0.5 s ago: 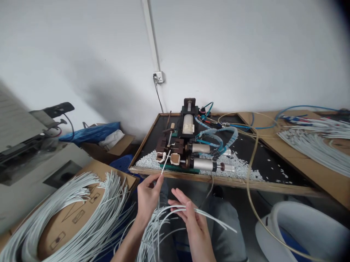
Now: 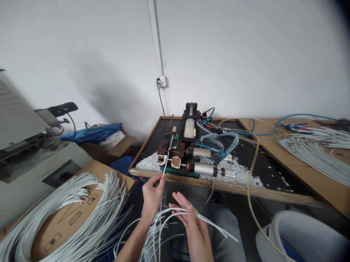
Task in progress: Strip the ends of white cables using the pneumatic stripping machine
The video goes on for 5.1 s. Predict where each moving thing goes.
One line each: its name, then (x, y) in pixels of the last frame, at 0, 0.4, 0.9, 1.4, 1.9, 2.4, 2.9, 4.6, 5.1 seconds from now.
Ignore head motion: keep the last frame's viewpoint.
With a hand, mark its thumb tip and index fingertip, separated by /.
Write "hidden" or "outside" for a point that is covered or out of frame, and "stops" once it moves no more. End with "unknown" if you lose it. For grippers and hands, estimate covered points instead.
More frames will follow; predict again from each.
white cable: (161, 198) (161, 196) (184, 190) hidden hidden hidden hidden hidden hidden
white cable: hidden hidden hidden hidden (150, 193) (159, 194) (157, 196) (160, 183) hidden
small bunch of white cables: (189, 213) (190, 214) (191, 213) (184, 214) (191, 219) (188, 218) (195, 219) (202, 223) (183, 221)
left hand: (165, 175)/(166, 178) (166, 174)/(167, 174) (164, 199)/(165, 188) unknown
right hand: (191, 203)/(177, 194) (191, 204)/(178, 195) (191, 207)/(176, 196) (190, 208)/(179, 192) (189, 207)/(176, 196) (191, 205)/(178, 196) (194, 206)/(179, 196) (201, 212)/(180, 205) (168, 217)/(164, 239)

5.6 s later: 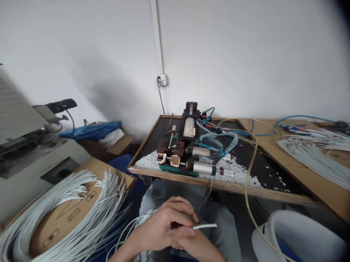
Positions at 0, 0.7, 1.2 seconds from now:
small bunch of white cables: (192, 228) (159, 189) (161, 193)
left hand: (197, 232)/(204, 242) (165, 167)/(168, 171) (167, 165)/(170, 170)

